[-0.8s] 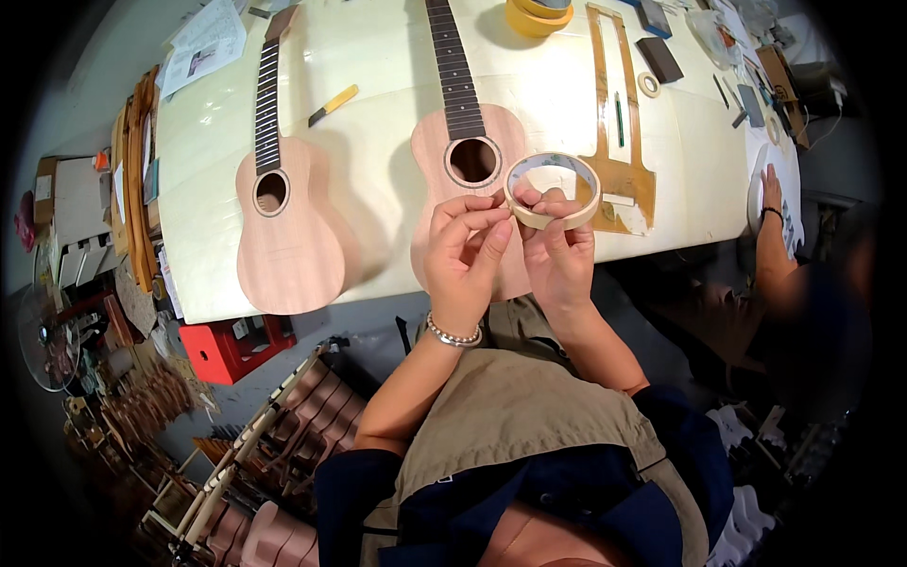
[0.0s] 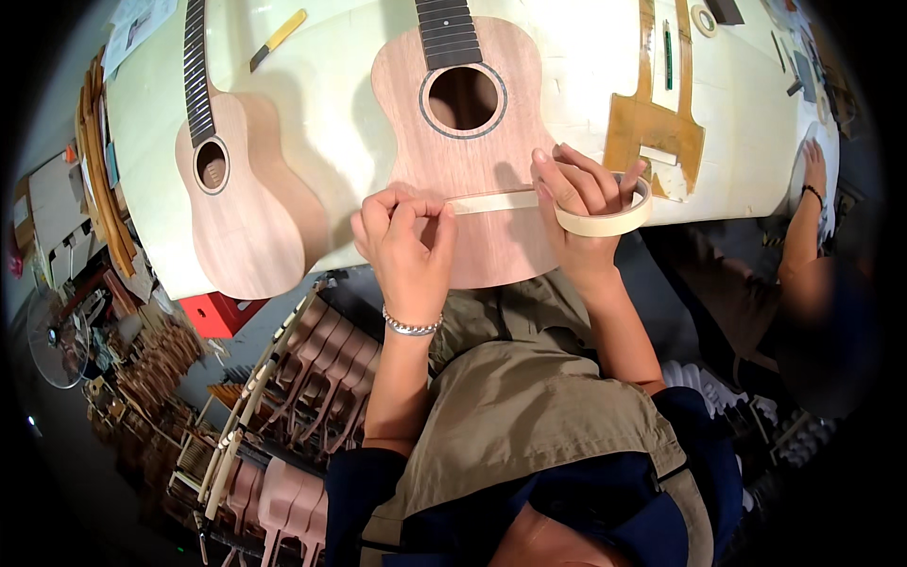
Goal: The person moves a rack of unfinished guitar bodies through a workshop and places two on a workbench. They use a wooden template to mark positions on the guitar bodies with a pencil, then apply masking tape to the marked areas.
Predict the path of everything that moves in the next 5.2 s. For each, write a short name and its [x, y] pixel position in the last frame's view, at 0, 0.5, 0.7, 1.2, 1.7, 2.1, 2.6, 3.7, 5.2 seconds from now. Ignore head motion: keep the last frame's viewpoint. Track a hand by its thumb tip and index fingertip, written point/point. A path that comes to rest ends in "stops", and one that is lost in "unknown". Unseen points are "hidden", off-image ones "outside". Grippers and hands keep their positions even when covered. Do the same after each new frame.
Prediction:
cream masking tape roll: [602, 204] [596, 204] [595, 200] [594, 200] [592, 198] [589, 197] [586, 198] [274, 270] [314, 217]
yellow-handled knife: [278, 40] [278, 40] [278, 40] [282, 36] [292, 42] [461, 211] [514, 239] [193, 255] [193, 255]
left hand: [445, 214]/[434, 213] [440, 213]/[421, 197] [490, 243]/[490, 203] [285, 57]/[276, 39] [289, 61]/[280, 60] [448, 202]/[438, 186] [503, 217]/[490, 219] [250, 279]/[242, 270] [210, 252]/[201, 236]
right hand: [547, 187]/[539, 156] [549, 185]/[526, 159] [547, 183]/[525, 161] [546, 184]/[525, 168] [543, 187]/[529, 173] [538, 183]/[527, 172] [527, 191]/[529, 174] [250, 282]/[240, 260] [305, 206]/[268, 193]

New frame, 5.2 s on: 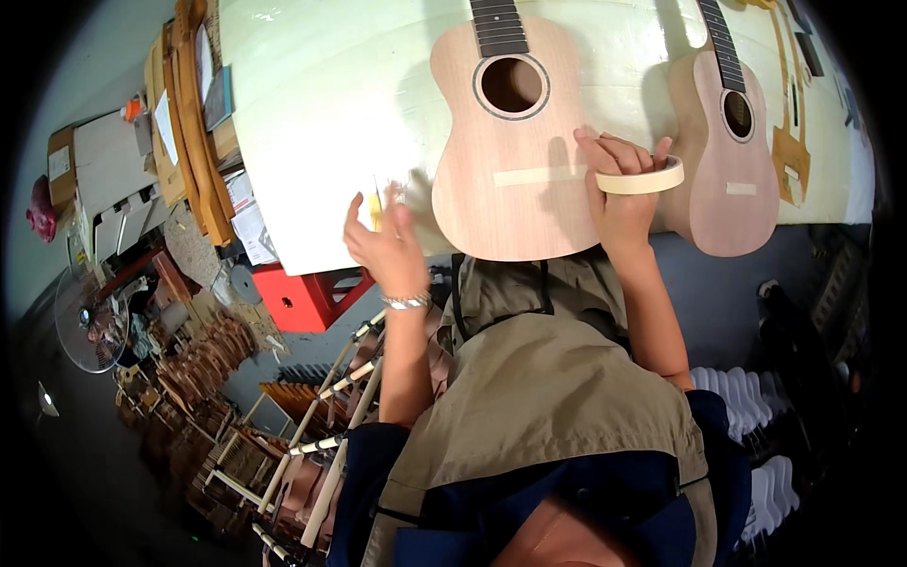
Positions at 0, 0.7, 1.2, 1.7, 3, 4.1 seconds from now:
cream masking tape roll: [638, 174] [638, 173] [626, 228] [774, 45] stops
yellow-handled knife: [376, 207] [551, 221] [546, 183] [357, 128] [376, 112] [376, 112]
unfinished small wooden guitar: [516, 135] [516, 135] [516, 135] [516, 135] [354, 222] [389, 276]
unfinished small wooden guitar: [731, 150] [731, 150] [731, 150] [731, 150] outside outside
yellow tape roll: outside outside outside outside outside [618, 88]
left hand: [407, 207]/[386, 187] [541, 190]/[530, 196] [542, 186]/[529, 194] [349, 105]/[341, 112] [483, 214]/[532, 184] [663, 157]/[718, 112]
right hand: [599, 164]/[580, 138] [584, 161]/[575, 146] [550, 224]/[543, 216] [759, 59]/[768, 48] outside [810, 168]/[747, 108]

